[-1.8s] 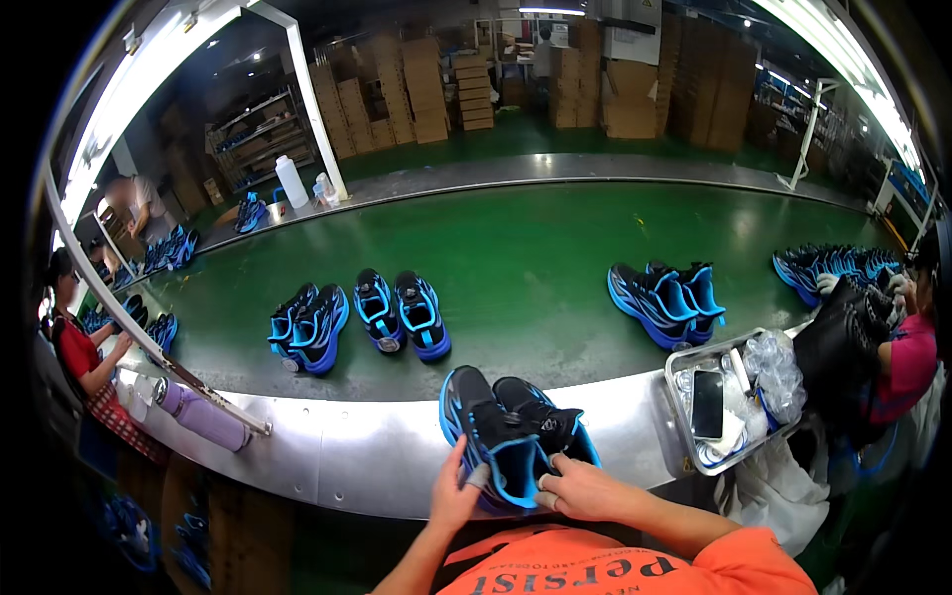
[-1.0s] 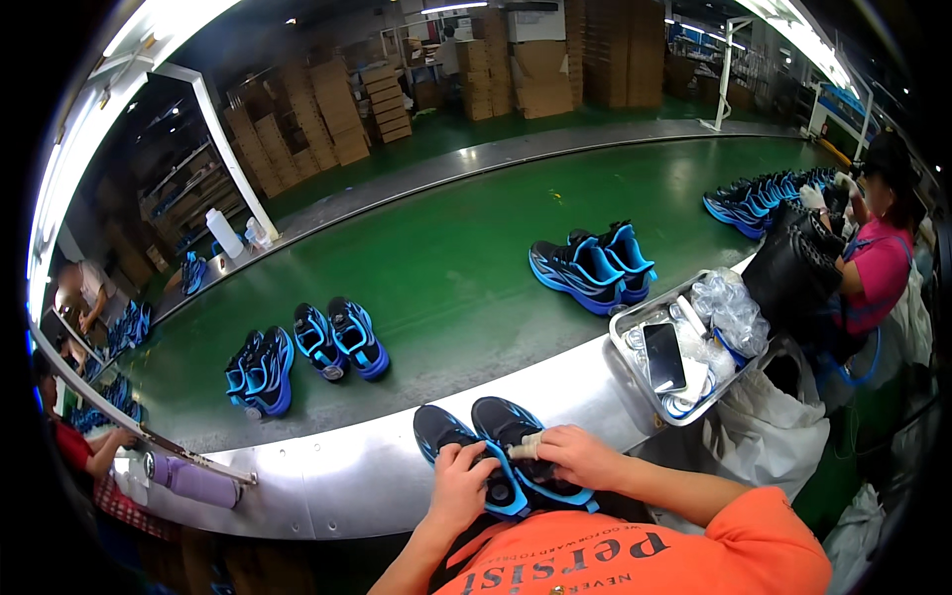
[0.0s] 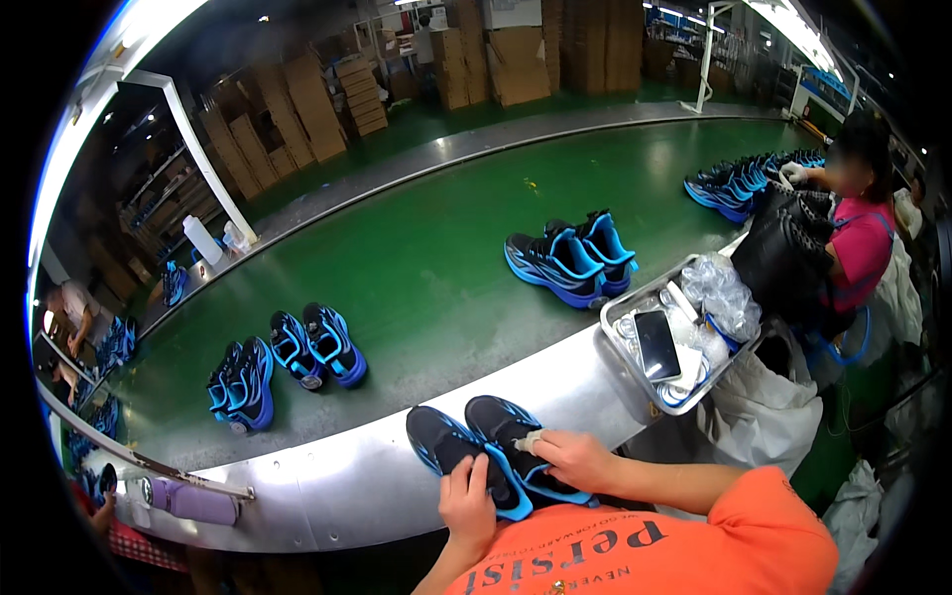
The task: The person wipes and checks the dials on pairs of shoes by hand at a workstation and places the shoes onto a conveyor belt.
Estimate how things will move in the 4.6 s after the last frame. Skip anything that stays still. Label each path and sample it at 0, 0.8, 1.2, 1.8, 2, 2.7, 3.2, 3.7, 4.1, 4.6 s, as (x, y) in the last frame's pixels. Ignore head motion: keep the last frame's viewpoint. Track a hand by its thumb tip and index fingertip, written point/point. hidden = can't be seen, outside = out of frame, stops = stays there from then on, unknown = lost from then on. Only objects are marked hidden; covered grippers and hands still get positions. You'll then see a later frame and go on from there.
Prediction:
black and blue sneaker: (466, 461) (496, 460) (498, 466) (500, 465) (522, 458) (539, 428) (545, 436) (547, 430) (540, 422) (541, 420)
black and blue sneaker: (524, 448) (585, 453) (595, 470) (597, 470) (634, 455) (641, 421) (650, 412) (658, 403) (625, 395) (619, 394)
left hand: (482, 490)/(485, 457) (555, 481)/(547, 461) (559, 483)/(551, 476) (555, 487)/(551, 474) (582, 471)/(583, 454) (622, 419)/(621, 406) (610, 435)/(610, 417) (621, 425)/(617, 408) (594, 416)/(589, 398) (588, 409)/(584, 391)
right hand: (543, 470)/(522, 448) (597, 488)/(577, 465) (610, 494)/(593, 489) (603, 477)/(592, 464) (641, 471)/(629, 457) (672, 413)/(654, 413) (652, 428)/(641, 417) (665, 421)/(653, 406) (631, 413)/(621, 399) (624, 406)/(616, 391)

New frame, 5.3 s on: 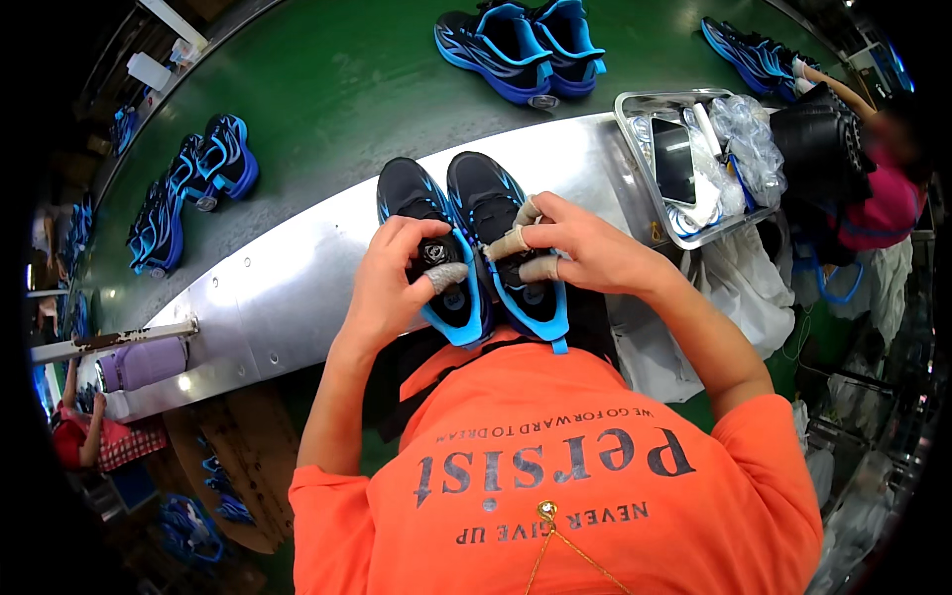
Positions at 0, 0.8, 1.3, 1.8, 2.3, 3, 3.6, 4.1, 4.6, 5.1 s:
black and blue sneaker: (506, 245) (512, 252) (510, 240) (557, 243) (580, 218) (545, 226) (538, 232) (517, 245) (504, 247) (507, 244)
left hand: (450, 267)/(445, 234) (446, 274)/(450, 243) (528, 331)/(541, 304) (536, 314)/(562, 281) (595, 246)/(593, 219) (571, 257)/(571, 223) (557, 311)/(567, 275) (462, 267)/(450, 239) (419, 283)/(429, 246) (421, 271)/(439, 267)
right hand: (519, 285)/(513, 255) (522, 281)/(517, 247) (521, 266)/(515, 240) (599, 212)/(594, 181) (594, 264)/(582, 194) (575, 271)/(559, 199) (578, 260)/(556, 228) (549, 264)/(534, 229) (507, 247)/(491, 229) (422, 239)/(398, 224)

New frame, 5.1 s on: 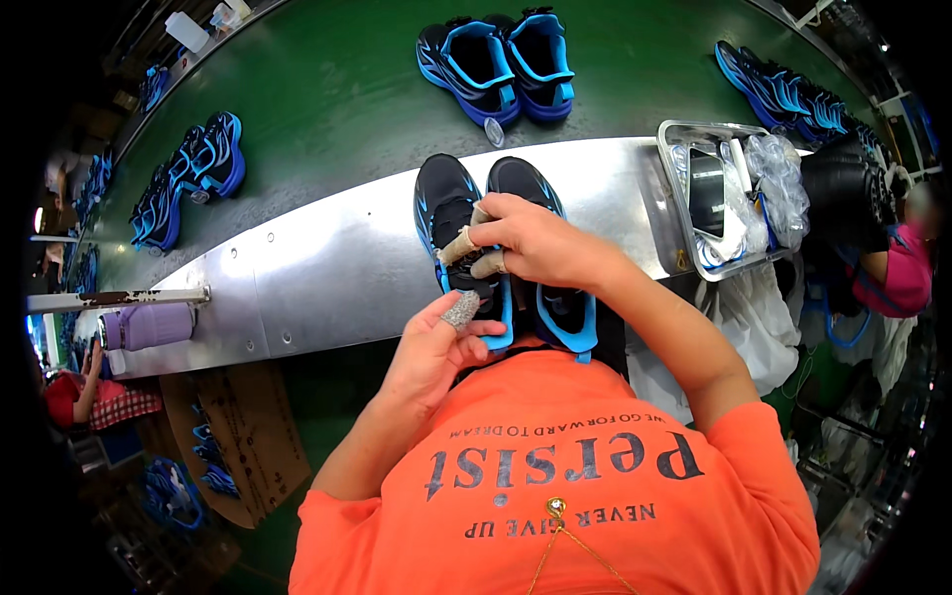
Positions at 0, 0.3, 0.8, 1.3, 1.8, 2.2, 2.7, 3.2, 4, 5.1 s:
black and blue sneaker: (460, 250) (455, 267) (465, 263) (351, 210) (273, 139) stops
black and blue sneaker: (543, 256) (543, 256) (543, 256) (452, 219) (329, 118) stops
black and blue sneaker: (467, 71) (467, 71) (467, 71) (467, 71) (425, 61) (460, 245) (519, 267) (519, 280) (526, 281) (517, 285)
black and blue sneaker: (538, 65) (538, 65) (538, 65) (538, 65) (501, 54) (554, 211) (596, 245) (598, 266) (603, 270) (616, 272)
left hand: (468, 304)/(485, 298) (459, 336)/(475, 325) (525, 388)/(542, 359) (457, 204)/(417, 237) (469, 110)/(452, 88) (509, 370)/(490, 341) (531, 285)/(551, 238) (521, 317)/(548, 277) (524, 313)/(561, 273) (552, 311)/(559, 280)
right hand: (474, 271)/(450, 253) (465, 313)/(449, 290) (541, 263)/(534, 242) (637, 215)/(627, 207) (529, 102)/(528, 72) (594, 325)/(585, 286) (607, 251)/(595, 195) (628, 291)/(602, 262) (622, 300)/(606, 274) (640, 306)/(625, 268)

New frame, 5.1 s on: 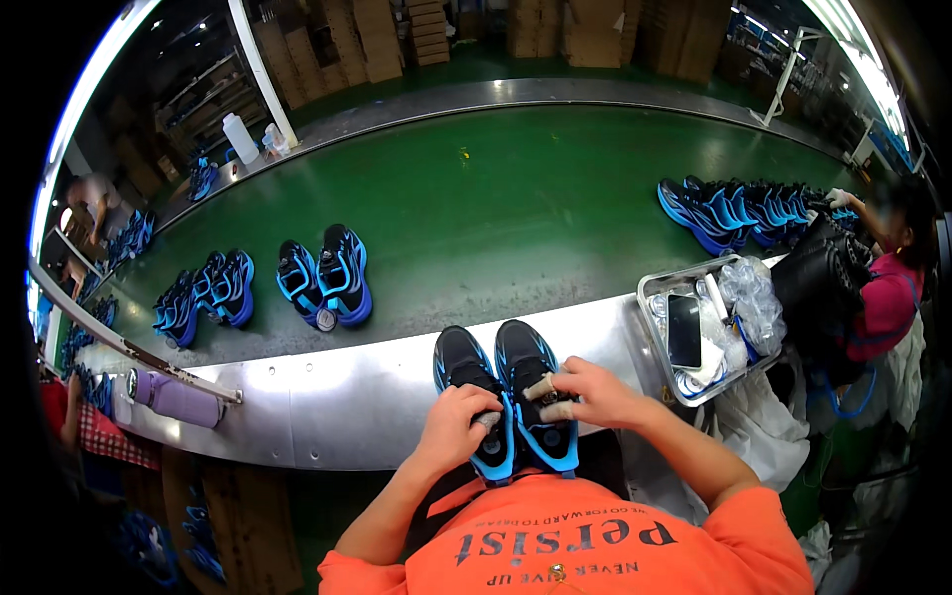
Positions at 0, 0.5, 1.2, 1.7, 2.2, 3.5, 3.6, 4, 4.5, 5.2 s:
black and blue sneaker: (473, 402) (470, 414) (498, 374) (501, 375) (503, 371) (503, 372) (502, 374) (492, 378) stops
black and blue sneaker: (535, 394) (535, 405) (539, 376) stops
left hand: (493, 417)/(496, 398) (480, 427)/(494, 394) (505, 389)/(513, 369) (502, 390)/(512, 369) (504, 385)/(508, 363) (502, 378)/(502, 358) (502, 384)/(505, 360) (494, 391)/(497, 368) (493, 395)/(497, 372) (495, 412)/(506, 410)
right hand: (546, 412)/(536, 390) (540, 428)/(531, 406) (551, 386)/(541, 369) (545, 394)/(538, 375) (548, 390)/(542, 370) (545, 390)/(544, 372) (547, 385)/(548, 368) (546, 377)/(541, 367) (536, 374)/(530, 368) (496, 396)/(480, 385)

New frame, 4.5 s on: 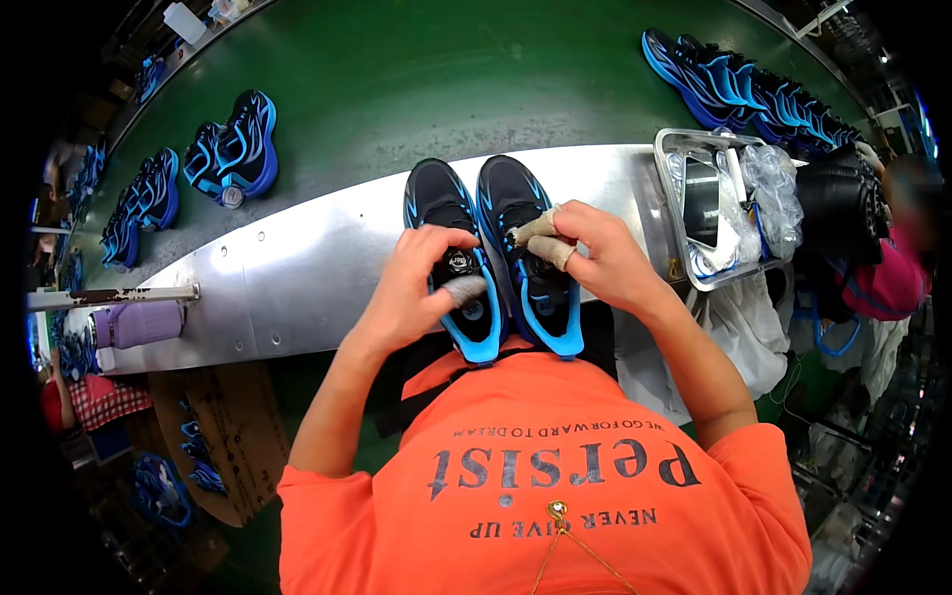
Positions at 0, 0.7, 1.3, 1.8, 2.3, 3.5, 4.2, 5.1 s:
black and blue sneaker: (452, 259) (455, 256) (455, 256) (455, 256) (461, 253) (467, 239) (260, 152) (260, 152)
black and blue sneaker: (530, 253) (539, 252) (539, 252) (539, 252) (539, 252) (552, 249) (321, 129) (321, 129)
left hand: (465, 281)/(472, 240) (468, 312)/(486, 305) (458, 307)/(484, 304) (462, 271)/(446, 257) (460, 271)/(452, 248) (588, 350)/(584, 321) (430, 243)/(434, 198) (538, 433)/(540, 419)
right hand: (540, 248)/(529, 237) (469, 284)/(442, 264) (457, 272)/(449, 249) (477, 298)/(469, 245) (496, 285)/(469, 233) (605, 305)/(590, 268) (610, 354)/(590, 315) (515, 504)/(501, 472)

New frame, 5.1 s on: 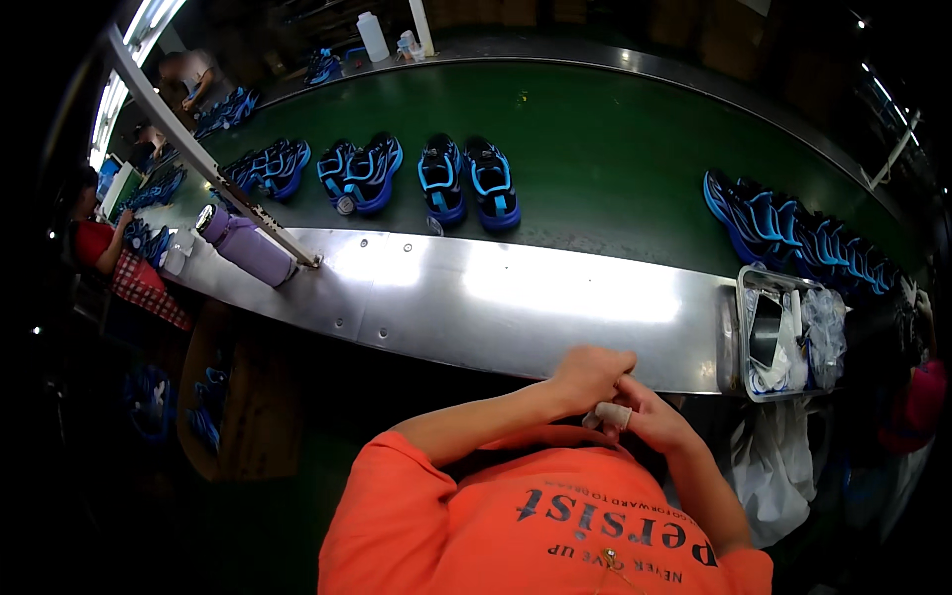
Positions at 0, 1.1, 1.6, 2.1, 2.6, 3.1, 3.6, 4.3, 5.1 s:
left hand: (615, 387)/(620, 372) (699, 407)/(702, 388) (724, 405)/(723, 390) (735, 393)/(731, 379) (719, 383)/(721, 367) (720, 386)/(718, 374) (721, 395)/(717, 383) (708, 421)/(711, 403) (730, 216)/(738, 185)
right hand: (599, 406)/(590, 389) (711, 427)/(692, 410) (737, 431)/(722, 422) (750, 413)/(736, 404) (736, 399)/(718, 389) (733, 408)/(711, 394) (731, 417)/(713, 404) (717, 449)/(702, 434) (750, 209)/(744, 181)

